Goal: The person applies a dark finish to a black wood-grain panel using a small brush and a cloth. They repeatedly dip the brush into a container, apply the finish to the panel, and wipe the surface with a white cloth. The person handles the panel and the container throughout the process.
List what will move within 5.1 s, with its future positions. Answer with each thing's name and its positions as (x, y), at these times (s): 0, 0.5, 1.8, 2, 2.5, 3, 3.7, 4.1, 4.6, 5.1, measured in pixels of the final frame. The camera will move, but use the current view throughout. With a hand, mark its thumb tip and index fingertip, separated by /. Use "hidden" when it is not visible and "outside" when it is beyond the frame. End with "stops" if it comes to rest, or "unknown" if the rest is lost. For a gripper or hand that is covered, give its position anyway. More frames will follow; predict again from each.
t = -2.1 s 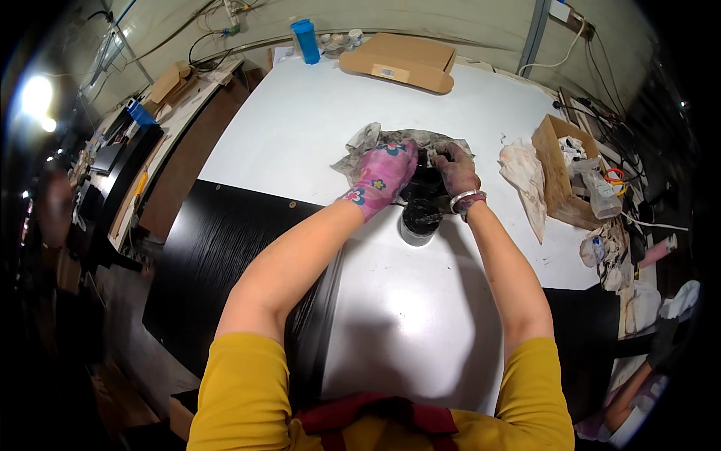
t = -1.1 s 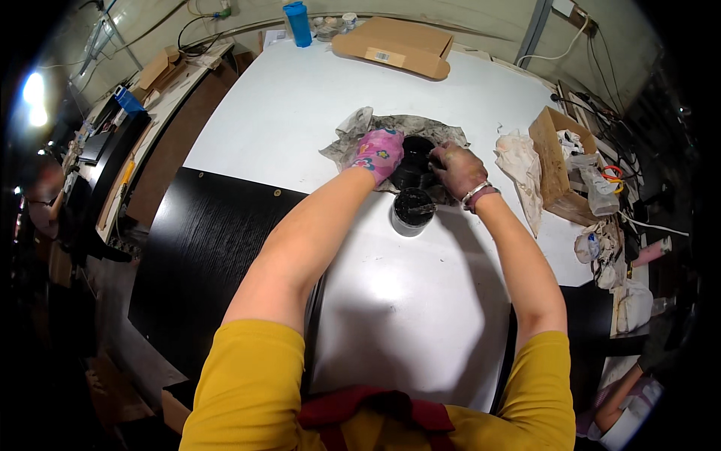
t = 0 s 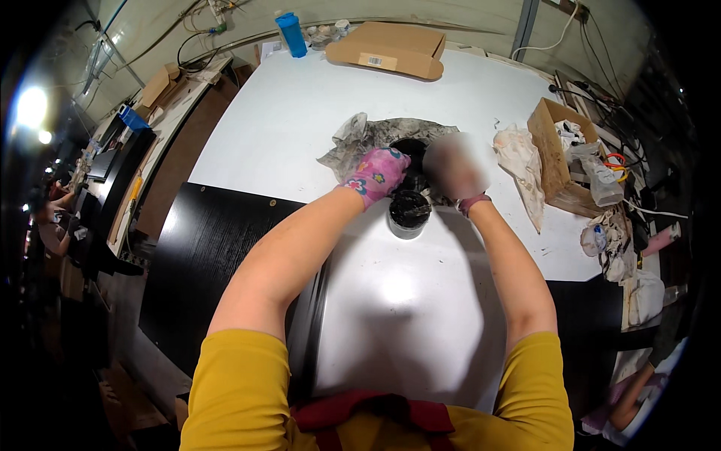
small black-stained applicator pad: hidden hidden (466, 152) (424, 140) (130, 269) (140, 316) (183, 198) (203, 156) (193, 253) (240, 282)
white cloth: hidden hidden (140, 309) (140, 309) (140, 309) (140, 309) (140, 309) (140, 309) (182, 280) (151, 274)
black wood-grain panel: (223, 280) (223, 280) (223, 280) (223, 280) (220, 289) (234, 281) (231, 286) (232, 273) (244, 282) (244, 282)
left hand: (402, 170)/(405, 164) (395, 174)/(404, 170) (323, 221)/(314, 208) (137, 257)/(143, 245) (198, 357)/(193, 331) (204, 356)/(202, 335) (208, 362)/(205, 336) (209, 364)/(210, 337) (185, 249)/(182, 221) (124, 247)/(128, 236)
right hand: (432, 161)/(433, 152) (444, 169)/(443, 157) (482, 152)/(466, 141) (440, 134)/(419, 122) (127, 272)/(130, 256) (142, 318)/(139, 311) (183, 203)/(183, 198) (200, 158)/(202, 150) (183, 254)/(197, 231) (234, 282)/(240, 261)

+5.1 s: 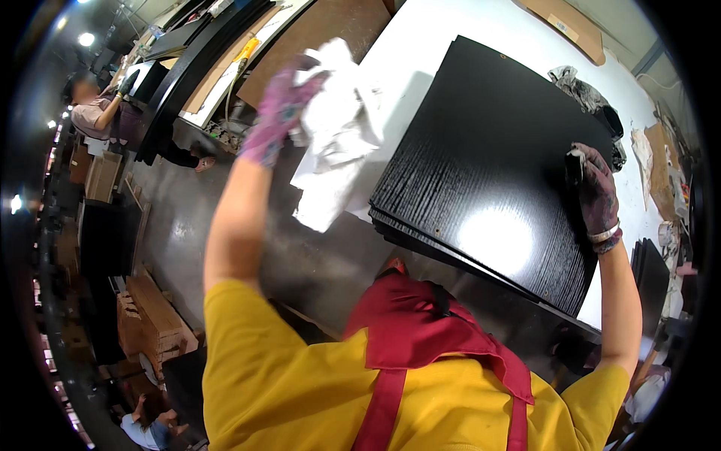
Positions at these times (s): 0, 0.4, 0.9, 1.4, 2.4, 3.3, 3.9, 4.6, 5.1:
small black-stained applicator pad: (575, 166) (562, 162) (556, 171) (496, 192) (495, 203) (601, 175) (576, 162) (613, 265) (574, 273)
white cloth: (336, 130) (378, 200) (348, 165) (342, 146) (424, 88) (340, 200) (405, 239) (294, 122) (397, 54)
left hand: (322, 74)/(324, 65) (381, 231)/(417, 202) (342, 173)/(370, 150) (351, 92)/(369, 73) (466, 45)/(457, 20) (347, 193)/(354, 163) (439, 268)/(453, 217) (276, 111)/(267, 84) (418, 36)/(409, 11)
right hand: (587, 164)/(574, 146) (572, 165)/(563, 148) (573, 173)/(559, 153) (512, 197)/(506, 173) (511, 209)/(505, 182) (617, 177)/(606, 156) (591, 160)/(578, 145) (623, 271)/(617, 241) (582, 277)/(587, 253)

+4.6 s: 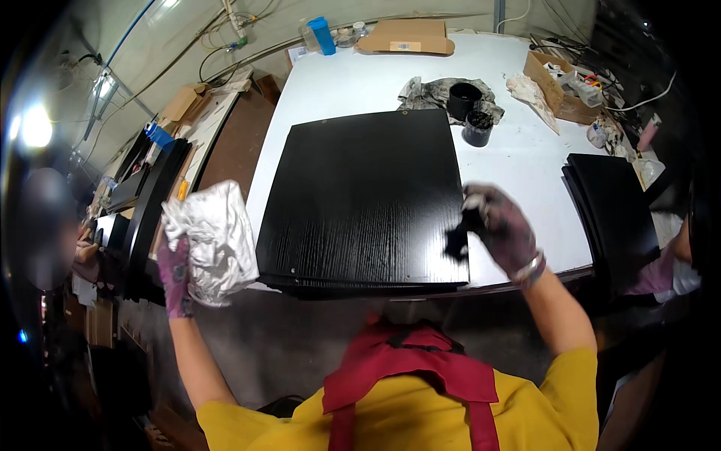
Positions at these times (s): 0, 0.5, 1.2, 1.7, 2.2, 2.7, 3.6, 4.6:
small black-stained applicator pad: (472, 212) (439, 246) (432, 248) (431, 248) (431, 251) (446, 188) (555, 186) (473, 178)
white cloth: (216, 240) (256, 157) (420, 108) (320, 95) (274, 184) stops
black wood-grain panel: (366, 197) (366, 197) (366, 197) (366, 197) (366, 197) (378, 180) (362, 229) (376, 195)
left hand: (191, 236)/(183, 221) (260, 147)/(250, 131) (444, 134)/(460, 132) (309, 102)/(315, 88) (282, 161)/(286, 153) (361, 99)/(354, 102) (324, 309)/(343, 285) (367, 216)/(373, 179)
right hand: (484, 209)/(465, 190) (447, 243)/(445, 221) (439, 249)/(441, 229) (438, 254)/(446, 227) (435, 260)/(448, 232) (451, 191)/(459, 175) (572, 192)/(561, 172) (479, 169)/(475, 161)

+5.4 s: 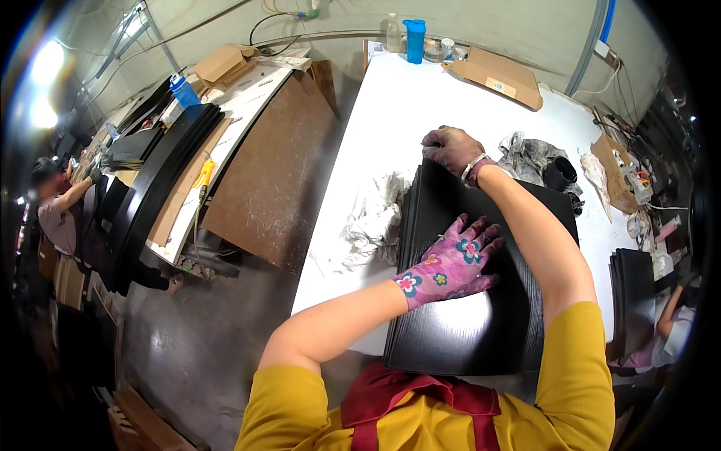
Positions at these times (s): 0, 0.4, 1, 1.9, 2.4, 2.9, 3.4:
small black-stained applicator pad: (430, 148) (431, 151) (436, 149) (577, 190) (565, 195) (575, 245) (572, 267)
black wood-grain panel: (487, 271) (486, 271) (490, 272) (516, 277) (521, 272) (521, 272) (528, 277)
left hand: (490, 277)/(498, 236) (492, 277)/(501, 234) (493, 277)/(500, 233) (476, 267)/(488, 231) (485, 259)/(495, 231) (482, 257)/(491, 229) (483, 253)/(494, 228)
right hand: (428, 152)/(427, 144) (431, 150)/(431, 143) (434, 151)/(434, 144) (577, 192)/(574, 189) (567, 196)/(564, 187) (578, 249)/(574, 238) (573, 275)/(575, 260)

